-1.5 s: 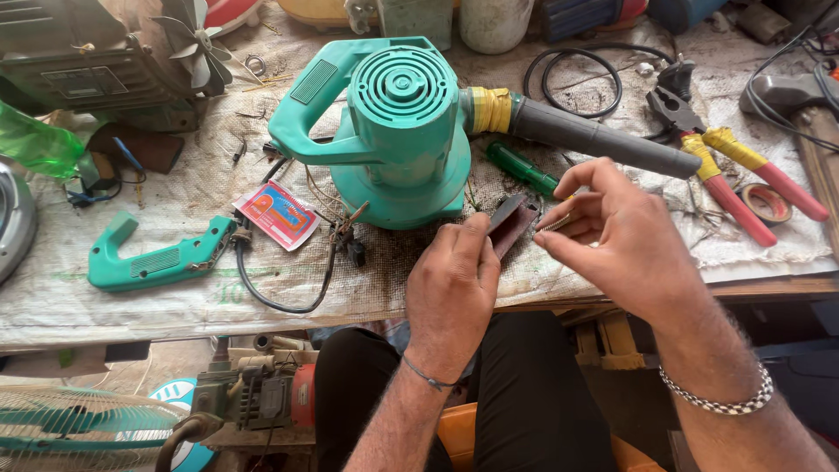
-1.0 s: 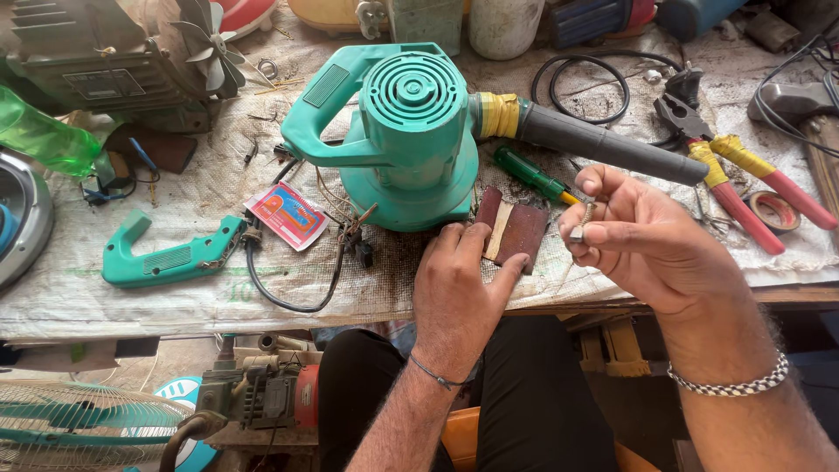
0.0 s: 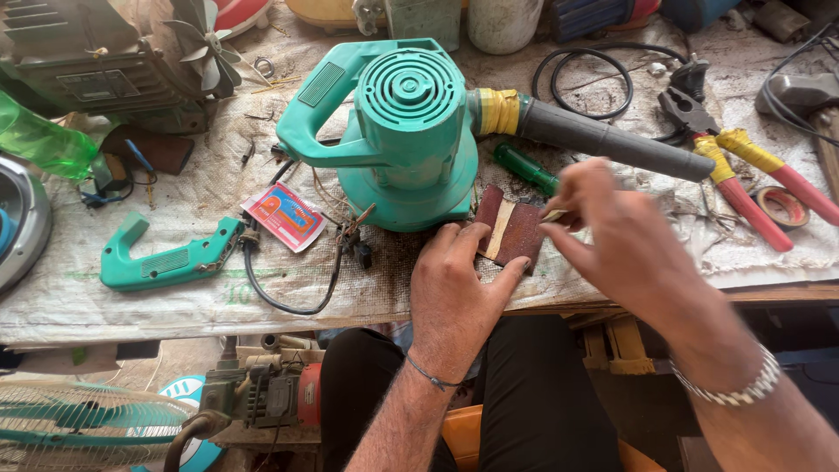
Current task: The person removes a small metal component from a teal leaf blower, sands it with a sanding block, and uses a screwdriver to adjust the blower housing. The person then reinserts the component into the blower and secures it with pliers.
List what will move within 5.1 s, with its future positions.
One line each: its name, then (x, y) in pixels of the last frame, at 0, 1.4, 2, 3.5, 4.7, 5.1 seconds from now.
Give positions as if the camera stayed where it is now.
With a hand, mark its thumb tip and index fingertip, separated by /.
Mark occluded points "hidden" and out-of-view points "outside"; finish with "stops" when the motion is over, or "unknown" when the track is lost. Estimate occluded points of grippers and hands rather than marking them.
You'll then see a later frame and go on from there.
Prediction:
small carbon brush with metal spring: (553, 216) (524, 257) (571, 226) (485, 112) (442, 126) (438, 124)
reddish-brown sanding block: (510, 228) (504, 226) (513, 227) (558, 228) stops
left hand: (524, 265)/(485, 231) (501, 266)/(487, 224) (503, 265)/(489, 227) (471, 143)/(459, 61) (432, 153)/(427, 63) (426, 152)/(425, 62)
right hand: (544, 221)/(563, 193) (527, 272)/(532, 219) (580, 242)/(578, 217) (499, 119)/(495, 107) (448, 139)/(450, 124) (442, 140)/(447, 123)

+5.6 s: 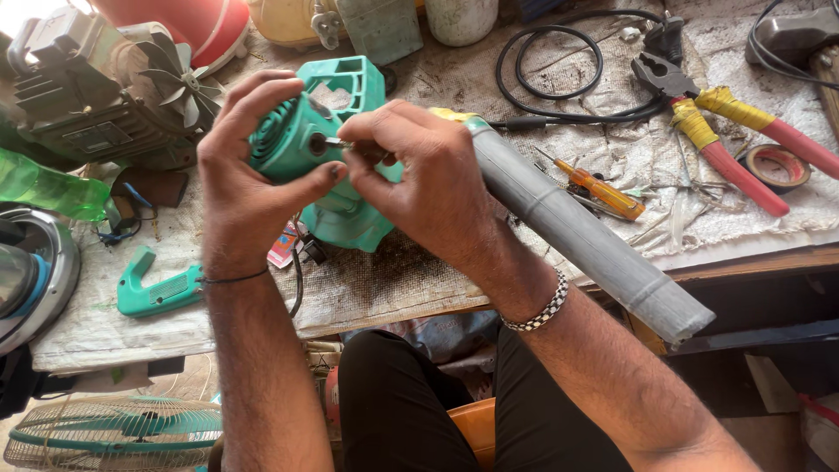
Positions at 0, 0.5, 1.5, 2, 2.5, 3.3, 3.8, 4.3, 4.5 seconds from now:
teal leaf blower: (347, 164) (347, 164) (349, 166) (366, 165) (372, 162) stops
small carbon brush with metal spring: (336, 142) hidden hidden hidden (394, 129) (383, 137) stops
left hand: (341, 169)/(304, 94) (330, 169)/(304, 97) (345, 171)/(311, 98) (380, 173)/(352, 93) (368, 176)/(370, 98) (368, 172)/(364, 98) (373, 177)/(367, 98) stops
right hand: (348, 157)/(347, 136) (331, 155)/(327, 138) (337, 148)/(343, 140) (382, 141)/(378, 133) (388, 138)/(393, 115) (383, 149)/(388, 135) (387, 157)/(387, 141) (393, 154)/(401, 141) (389, 156)/(396, 141)

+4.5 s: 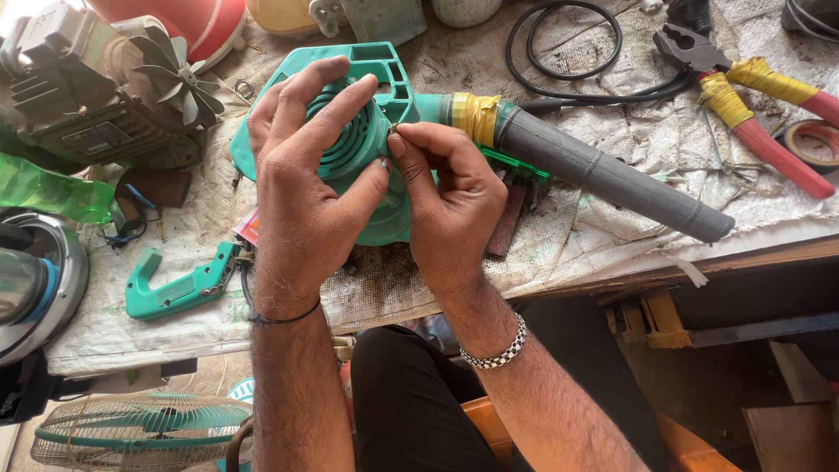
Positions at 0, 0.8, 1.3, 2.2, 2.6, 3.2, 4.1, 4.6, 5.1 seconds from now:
small carbon brush with metal spring: (393, 128) (396, 137) (389, 138) (398, 130) (402, 132) (395, 134) (370, 124) (364, 123) hidden
pliers with red and yellow handles: (738, 90) (738, 90) (738, 90) (738, 90) (738, 90) (738, 90) (706, 84) (441, 197) (446, 185)
left hand: (380, 173)/(372, 87) (383, 169)/(373, 87) (381, 173)/(370, 86) (383, 164)/(376, 83) (392, 147)/(392, 125) (392, 143)/(388, 128) (378, 135)/(365, 118) (363, 133)/(357, 117) (369, 138)/(363, 123)
right hand: (396, 148)/(402, 131) (402, 150)/(406, 140) (397, 151)/(392, 142) (404, 140)/(418, 125) (411, 147)/(412, 123) (468, 131)/(461, 115) (709, 114)/(697, 103) (436, 266)/(442, 235) (438, 247)/(445, 213)

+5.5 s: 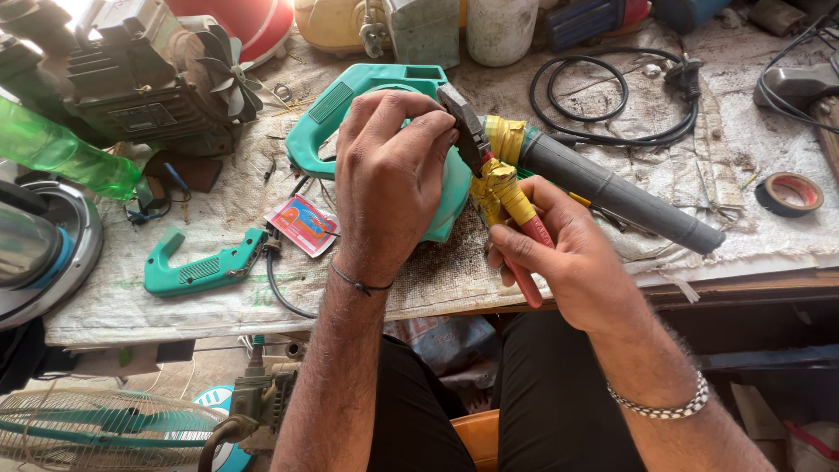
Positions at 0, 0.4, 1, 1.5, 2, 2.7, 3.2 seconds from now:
pliers with red and yellow handles: (498, 190) (504, 197) (508, 197) (518, 207) (530, 229) (535, 225) (536, 216)
left hand: (451, 136)/(448, 121) (454, 143)/(460, 118) (462, 142)/(460, 124) (454, 135)/(457, 119) (456, 142)/(462, 132) (443, 132)/(429, 117) (461, 139)/(461, 131)
right hand: (497, 231)/(494, 214) (490, 240)/(490, 224) (492, 242)/(499, 224) (508, 259)/(510, 246) (519, 280)/(531, 262) (526, 281)/(530, 261) (545, 254)/(522, 229)

